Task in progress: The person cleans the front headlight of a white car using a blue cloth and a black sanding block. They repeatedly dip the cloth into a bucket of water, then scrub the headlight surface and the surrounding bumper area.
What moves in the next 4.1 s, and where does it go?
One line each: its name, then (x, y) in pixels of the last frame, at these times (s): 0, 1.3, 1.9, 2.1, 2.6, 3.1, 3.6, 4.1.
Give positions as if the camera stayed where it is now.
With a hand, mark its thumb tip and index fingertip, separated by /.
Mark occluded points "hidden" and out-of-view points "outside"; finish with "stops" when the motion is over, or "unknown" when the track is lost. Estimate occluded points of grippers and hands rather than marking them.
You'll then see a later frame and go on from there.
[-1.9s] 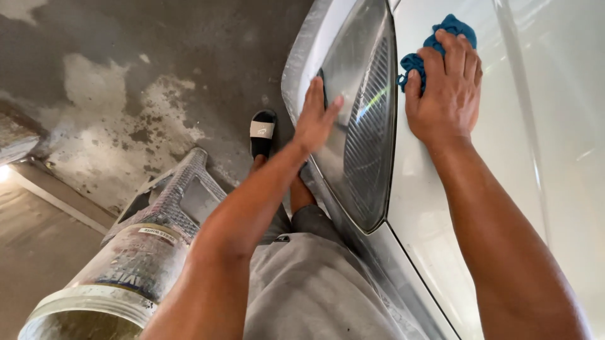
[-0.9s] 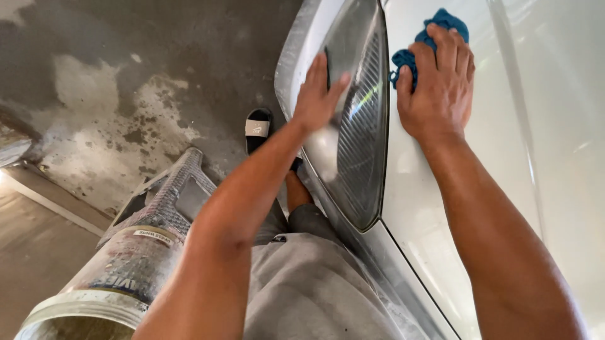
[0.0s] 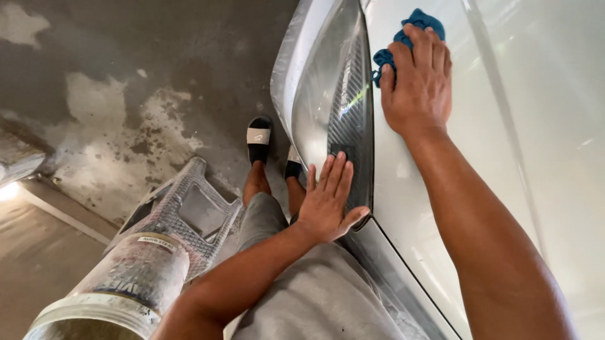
blue cleaning cloth: (409, 42) (405, 45) (405, 46) (405, 46) (407, 41) (321, 61) outside (323, 88)
black sanding block: (338, 159) (354, 99) (352, 84) (355, 126) (337, 73) (323, 154) stops
left hand: (367, 206)/(349, 158) (383, 149)/(365, 97) (389, 135)/(362, 83) (384, 185)/(364, 129) (376, 122)/(346, 72) (357, 196)/(328, 156) (354, 202)/(332, 160) (356, 202)/(334, 160)
right hand: (390, 69)/(393, 53) (396, 65)/(393, 47) (397, 64)/(394, 46) (397, 67)/(394, 54) (396, 66)/(396, 51) (311, 94)/(307, 81) (325, 29)/(328, 5) (328, 113)/(317, 103)

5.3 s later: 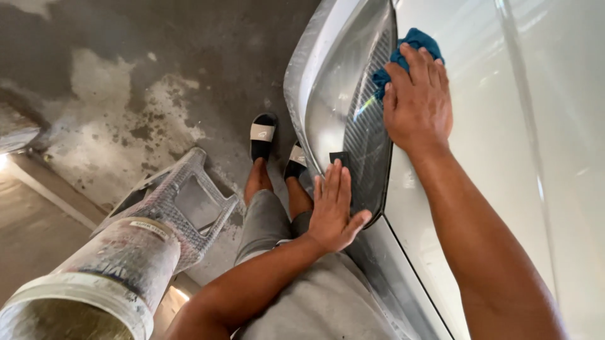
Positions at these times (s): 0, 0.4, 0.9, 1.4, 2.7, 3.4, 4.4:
black sanding block: (338, 163) (332, 91) (327, 85) (349, 62) (332, 153) (329, 156) (334, 153)
left hand: (368, 210)/(343, 164) (361, 124)/(329, 88) (349, 104)/(324, 81) (371, 86)/(347, 58) (365, 196)/(332, 153) (355, 190)/(325, 151) (366, 194)/(330, 154)

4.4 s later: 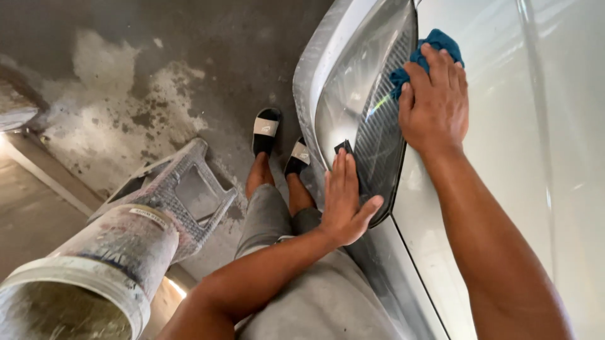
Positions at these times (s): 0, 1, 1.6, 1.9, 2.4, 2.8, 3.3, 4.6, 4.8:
blue cleaning cloth: (426, 58) (429, 60) (423, 65) (424, 64) (380, 12) (321, 136) (315, 98) (357, 164) (355, 176)
black sanding block: (344, 154) (350, 123) (354, 141) (359, 63) (318, 144) (253, 154) (258, 168) (258, 177) (266, 167)
left hand: (375, 197)/(339, 155) (383, 174)/(350, 127) (386, 182)/(364, 134) (374, 70)/(355, 52) (317, 162)/(319, 136) (244, 165)/(254, 140) (245, 179)/(258, 154) (240, 184)/(257, 165) (251, 171)/(266, 149)
right hand: (405, 90)/(407, 69) (406, 92)/(408, 71) (406, 91)/(408, 71) (404, 90)/(405, 69) (351, 57)/(357, 30) (327, 171)/(323, 163) (310, 120)/(313, 107) (353, 192)/(343, 169) (357, 190)/(355, 167)

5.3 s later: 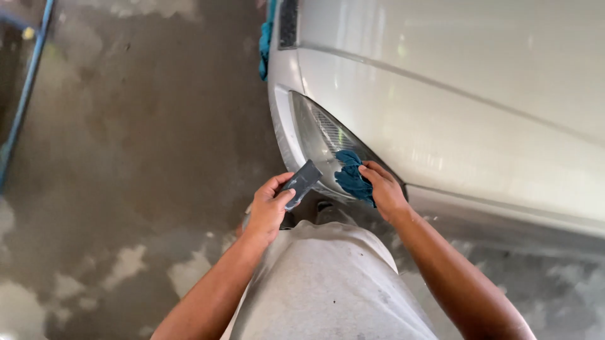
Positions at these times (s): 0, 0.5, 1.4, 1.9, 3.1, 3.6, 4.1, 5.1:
blue cleaning cloth: (353, 176) (344, 249) outside outside outside outside outside outside
black sanding block: (301, 183) (320, 218) outside outside outside outside outside outside
left hand: (293, 191)/(295, 177) (311, 218)/(323, 209) outside outside outside outside outside outside
right hand: (363, 167)/(356, 166) (345, 254)/(350, 243) outside outside outside outside outside outside

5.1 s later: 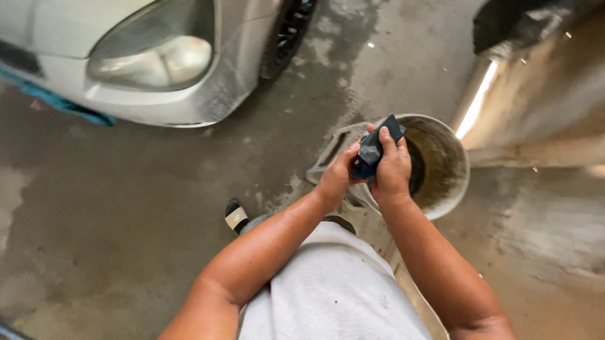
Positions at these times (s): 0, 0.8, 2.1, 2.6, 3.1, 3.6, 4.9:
blue cleaning cloth: (364, 167) (122, 158) (225, 23) (170, 64) outside outside outside
black sanding block: (380, 140) (112, 127) (192, 134) (179, 149) (193, 50) (182, 48) (206, 45)
left hand: (356, 148)/(365, 137) (103, 146)/(118, 142) (205, 55)/(226, 36) (148, 78)/(171, 78) (166, 17)/outside (162, 9)/outside (165, 8)/outside
right hand: (386, 130)/(381, 125) (104, 118)/(107, 117) (194, 130)/(199, 128) (180, 145)/(189, 146) (185, 50)/(200, 46) (177, 47)/(189, 46) (185, 44)/(213, 51)

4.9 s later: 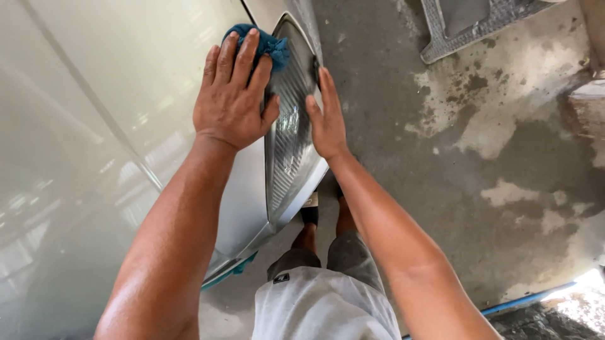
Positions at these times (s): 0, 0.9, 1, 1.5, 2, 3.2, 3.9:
black sanding block: (317, 74) (324, 107) (319, 116) (315, 105) (315, 96) (322, 84) (319, 82)
left hand: (273, 97)/(264, 56) (272, 96)/(267, 55) (274, 94)/(264, 56) (274, 96)/(264, 57) (290, 90)/(270, 38) (282, 86)/(263, 30) (283, 93)/(265, 37)
right hand: (308, 101)/(322, 71) (322, 120)/(328, 106) (319, 130)/(323, 118) (315, 120)/(321, 105) (311, 115)/(311, 95) (324, 100)/(324, 82) (322, 93)/(322, 77)

